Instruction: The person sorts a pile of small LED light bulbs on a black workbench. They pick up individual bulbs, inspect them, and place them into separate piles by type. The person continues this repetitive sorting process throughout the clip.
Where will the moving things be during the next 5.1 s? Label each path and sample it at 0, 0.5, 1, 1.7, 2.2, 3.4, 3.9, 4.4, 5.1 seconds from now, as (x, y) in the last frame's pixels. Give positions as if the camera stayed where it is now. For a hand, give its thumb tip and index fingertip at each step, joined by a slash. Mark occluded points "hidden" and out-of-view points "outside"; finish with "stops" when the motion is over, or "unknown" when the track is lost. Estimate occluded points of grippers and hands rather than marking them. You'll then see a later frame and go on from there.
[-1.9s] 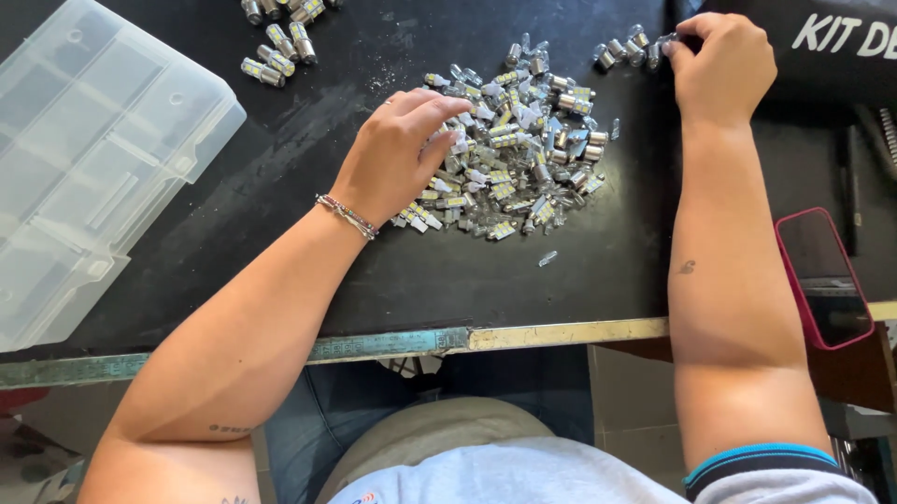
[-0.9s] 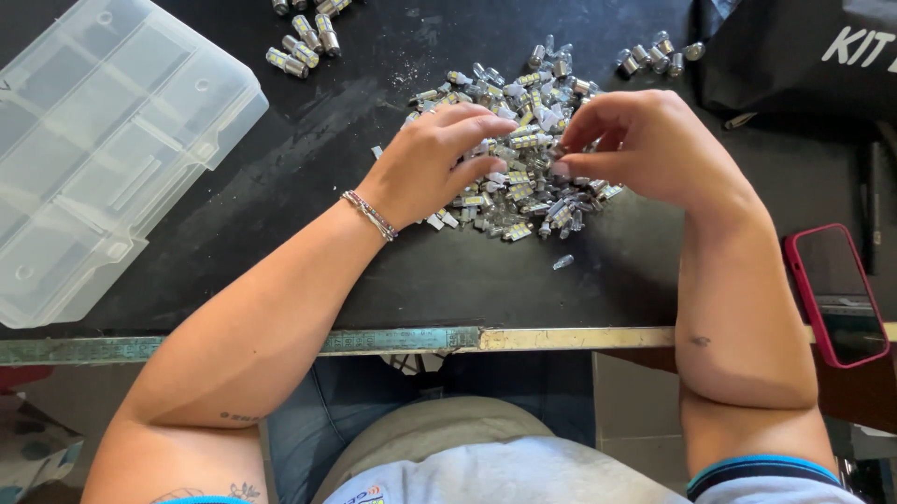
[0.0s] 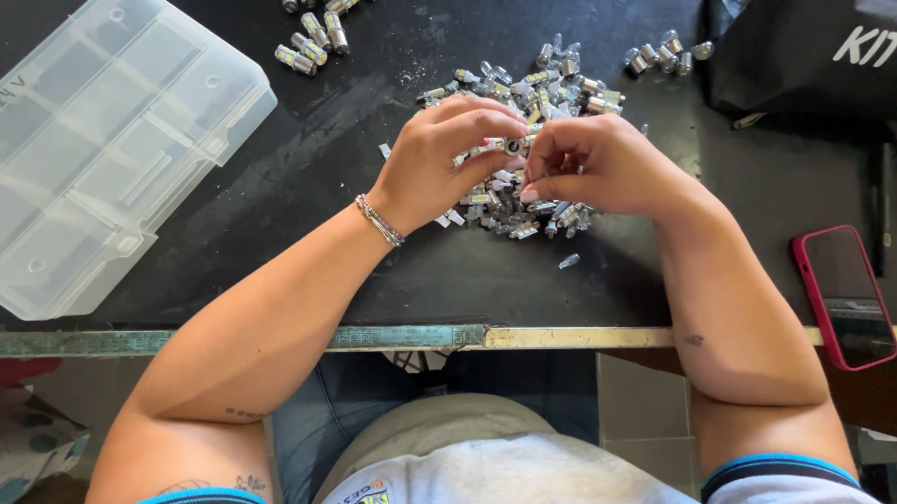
small metal-base LED bulb: (513, 146) (532, 148) (661, 87) hidden hidden (666, 84) stops
small metal-base LED bulb: hidden hidden hidden hidden hidden (521, 143) (690, 29) stops
left hand: (518, 157)/(521, 136) (527, 176)/(540, 134) (495, 239)/(504, 211) (475, 213)/(498, 216) (508, 186)/(516, 180) (517, 149)/(527, 130) (476, 116)/(497, 90) (481, 127)/(486, 90) (469, 108)/(502, 88)
right hand: (522, 196)/(538, 181) (538, 151)/(540, 130) (662, 95)/(674, 75) (651, 57)/(662, 49) (572, 99)/(579, 91) (511, 165)/(520, 130) (679, 44)/(692, 38) (681, 40)/(696, 35) (674, 39)/(677, 34)

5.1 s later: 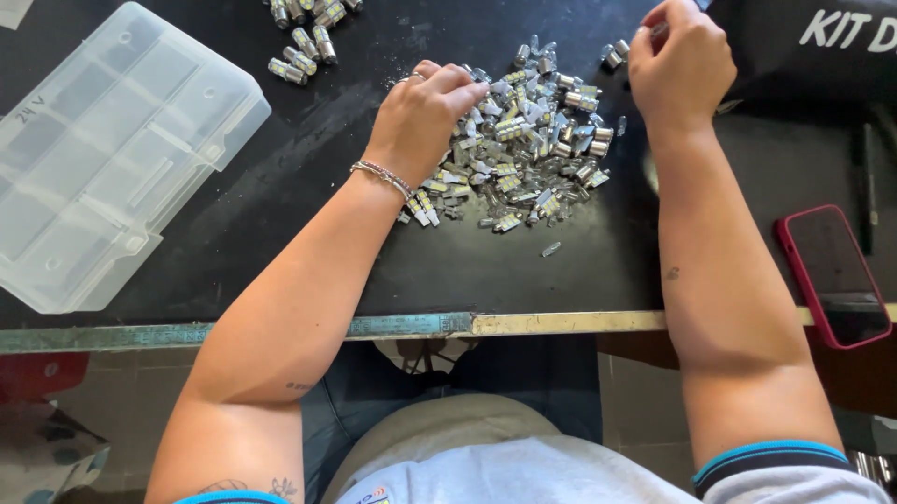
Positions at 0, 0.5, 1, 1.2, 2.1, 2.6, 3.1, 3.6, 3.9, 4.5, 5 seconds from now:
small metal-base LED bulb: hidden hidden (483, 114) (487, 128) (678, 3) (637, 21) stops
small metal-base LED bulb: hidden hidden hidden hidden hidden hidden hidden (486, 114) (484, 100) (487, 112) (664, 9)
left hand: (452, 110)/(481, 89) (452, 102)/(471, 95) (467, 118)/(474, 86) (469, 131)/(477, 102) (450, 81)/(460, 53) (440, 71)/(447, 53) (451, 93)/(452, 62) (482, 124)/(484, 89) (479, 115)/(483, 96) (481, 115)/(484, 72) (475, 107)/(466, 63)
right hand: (645, 35)/(648, 30) (572, 69)/(570, 67) (538, 85)/(544, 81) (534, 88)/(539, 83) (674, 13)/(671, 1) (642, 36)/(643, 30) (491, 133)/(483, 116) (491, 121)/(491, 108) (488, 115)/(503, 97) (499, 120)/(499, 100) (658, 17)/(668, 11)

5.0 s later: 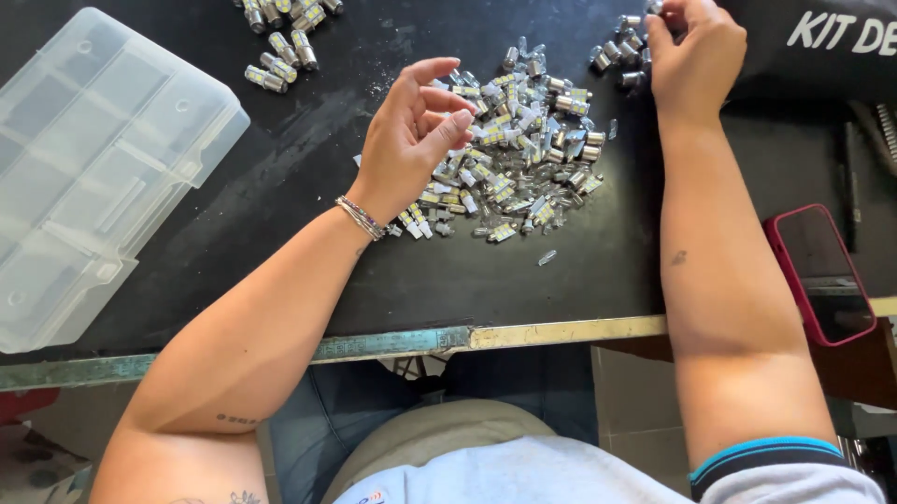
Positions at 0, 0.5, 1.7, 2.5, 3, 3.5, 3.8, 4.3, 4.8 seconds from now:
small metal-base LED bulb: hidden hidden (497, 133) (667, 31) hidden hidden hidden hidden hidden
left hand: (467, 116)/(457, 70) (450, 101)/(433, 59) (488, 141)/(498, 123) (472, 124)/(481, 102) (454, 106)/(456, 83) (440, 97)/(440, 75) (475, 140)/(474, 104) (476, 118)/(478, 107) (491, 94)/(489, 63)
right hand: (648, 17)/(659, 11) (590, 35)/(594, 23) (497, 152)/(507, 98) (667, 22)/(658, 6) (574, 50)/(558, 27) (527, 80)/(502, 63) (539, 73)/(521, 59) (538, 80)/(523, 74) (511, 106)/(507, 75)

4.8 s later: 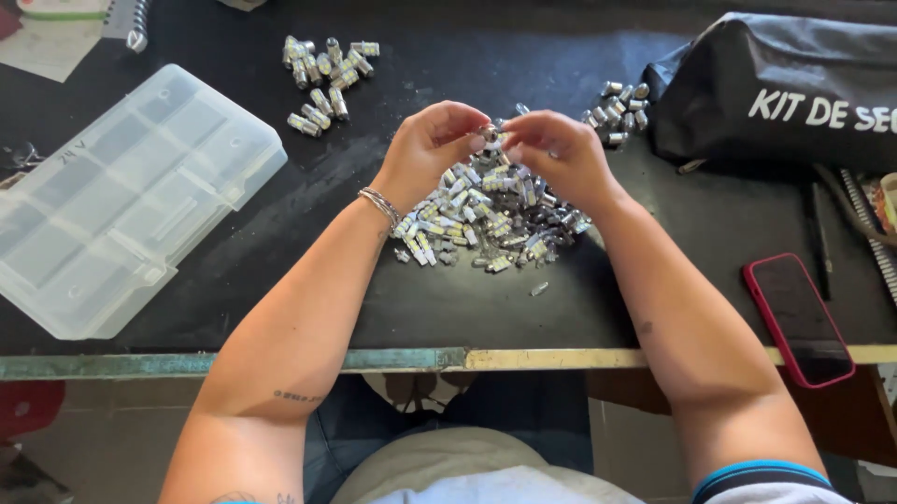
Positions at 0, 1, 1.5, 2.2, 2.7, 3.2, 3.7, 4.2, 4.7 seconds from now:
small metal-base LED bulb: (491, 134) (628, 84) hidden hidden hidden hidden hidden hidden hidden
small metal-base LED bulb: hidden hidden hidden hidden hidden (499, 134) (490, 130) (495, 148) (498, 162)
left hand: (489, 143)/(488, 118) (476, 139)/(484, 99) (466, 126)/(469, 91) (467, 129)/(470, 96) (468, 144)/(484, 118) (487, 144)/(489, 108) (483, 125)/(487, 118) (481, 138)/(505, 132) (488, 151)/(507, 132)
right hand: (506, 154)/(503, 129) (620, 95)/(626, 83) (599, 106)/(603, 92) (507, 144)/(493, 136) (501, 150)/(503, 152) (498, 160)/(493, 151) (506, 166)/(503, 156) (500, 180)/(497, 177) (497, 186)/(507, 177)

